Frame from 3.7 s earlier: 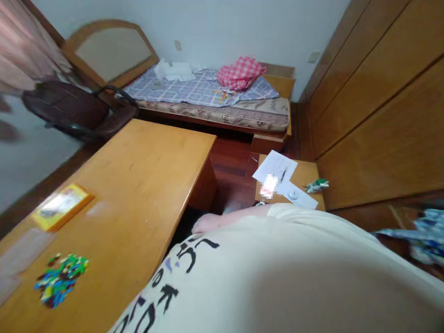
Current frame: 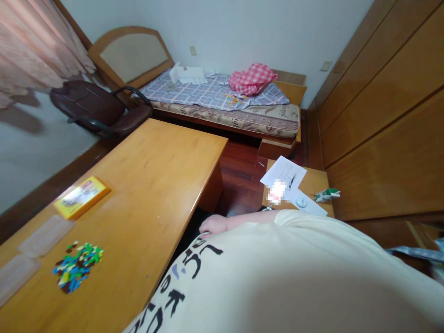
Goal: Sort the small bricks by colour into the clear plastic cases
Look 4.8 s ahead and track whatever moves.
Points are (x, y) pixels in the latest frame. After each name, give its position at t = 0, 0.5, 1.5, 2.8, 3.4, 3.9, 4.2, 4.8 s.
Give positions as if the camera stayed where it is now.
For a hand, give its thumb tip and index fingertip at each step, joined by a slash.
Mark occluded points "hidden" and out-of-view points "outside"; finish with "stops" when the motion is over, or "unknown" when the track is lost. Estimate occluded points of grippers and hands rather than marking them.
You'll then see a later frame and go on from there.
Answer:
clear plastic case: (14, 276) (14, 276) (14, 276) (12, 285) outside outside outside outside

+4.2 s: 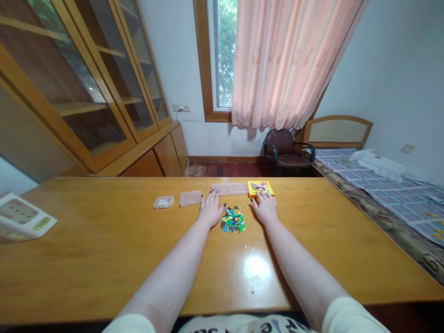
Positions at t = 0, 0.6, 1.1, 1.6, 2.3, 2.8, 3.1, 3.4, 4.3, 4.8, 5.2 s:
small clear plastic case with white contents: (163, 203) (163, 203) (163, 203) (163, 203) (183, 190) (186, 190) stops
clear plastic case: (191, 198) (193, 191) (202, 189) stops
left hand: (224, 204)/(219, 193) (203, 200)/(196, 191) (212, 201)/(205, 190) (212, 200)/(204, 189) (192, 198)/(185, 190) (195, 201)/(189, 191) (196, 200)/(188, 190) (213, 209)/(213, 197) (233, 213)/(233, 201) (235, 215)/(234, 205) (215, 210)/(222, 207)
right hand: (253, 199)/(256, 193) (254, 199)/(256, 194) (254, 200)/(257, 194) (255, 199)/(256, 194) (255, 199)/(256, 194) (256, 199)/(257, 194) (255, 200)/(257, 194) (248, 206)/(246, 200) (235, 215)/(234, 203) (230, 221)/(227, 207) (242, 210)/(237, 208)

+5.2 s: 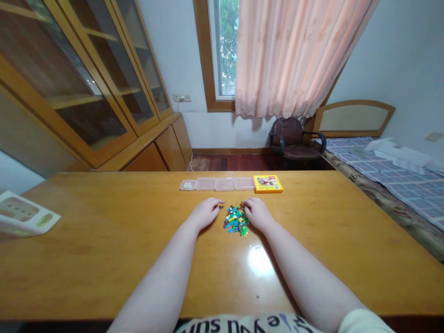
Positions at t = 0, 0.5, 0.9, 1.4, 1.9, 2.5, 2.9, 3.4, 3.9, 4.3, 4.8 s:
left hand: (218, 207)/(225, 204) (226, 209)/(229, 201) (230, 212)/(234, 202) (226, 209)/(229, 209) (226, 214)/(233, 212) (225, 212)/(232, 208) (226, 212)/(232, 211) (227, 215)/(235, 213) (224, 213)/(233, 211) stops
right hand: (246, 207)/(242, 206) (248, 209)/(241, 204) (247, 210)/(240, 206) (247, 209)/(239, 203) (247, 209)/(240, 203) (244, 213)/(235, 212) (245, 211)/(238, 211) (244, 213)/(235, 211) (244, 213)/(236, 213) (245, 211)/(237, 210) (246, 210)/(238, 207)

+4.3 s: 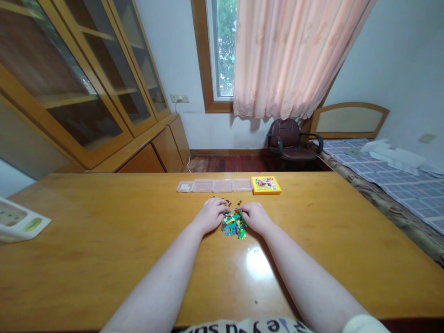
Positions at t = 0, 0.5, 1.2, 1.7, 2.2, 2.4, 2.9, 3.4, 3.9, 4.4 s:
right hand: (243, 213)/(235, 212) (244, 212)/(236, 209) (243, 213)/(237, 213) (239, 215)/(236, 219) (241, 210)/(242, 217) (243, 208)/(241, 214) (236, 216)/(232, 207) (233, 220)/(230, 210) (236, 216)/(233, 210) (244, 211)/(238, 208)

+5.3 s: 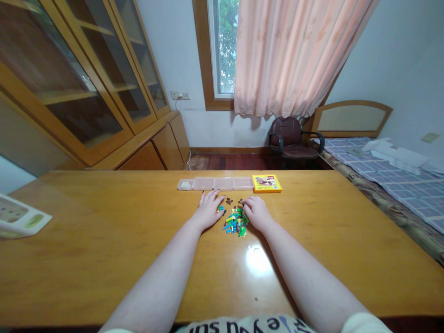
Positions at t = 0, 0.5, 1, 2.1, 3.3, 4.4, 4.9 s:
left hand: (223, 211)/(225, 199) (219, 210)/(226, 214) (218, 207)/(227, 206) (223, 213)/(232, 215) (216, 213)/(224, 218) (214, 209)/(223, 209) (220, 218)/(225, 225)
right hand: (245, 205)/(239, 205) (244, 206)/(239, 205) (239, 210)/(236, 210) (244, 210)/(237, 210) (246, 209)/(239, 210) (230, 221)/(228, 209) (238, 214)/(233, 212)

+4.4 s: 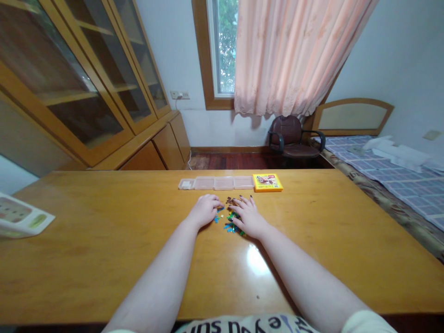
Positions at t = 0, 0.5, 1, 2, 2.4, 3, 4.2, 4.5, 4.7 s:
left hand: (215, 208)/(224, 208) (221, 217)/(226, 224) (217, 208)/(223, 210) (226, 216)/(234, 214) (228, 220)/(238, 220) (234, 225)/(244, 219) (233, 219)/(230, 222) (230, 219)/(236, 217) (234, 223)/(241, 219)
right hand: (231, 220)/(228, 208) (239, 213)/(234, 211) (243, 207)/(240, 208) (244, 204)/(246, 214) (243, 206)/(243, 213) (248, 199)/(248, 208) (245, 203)/(245, 211) stops

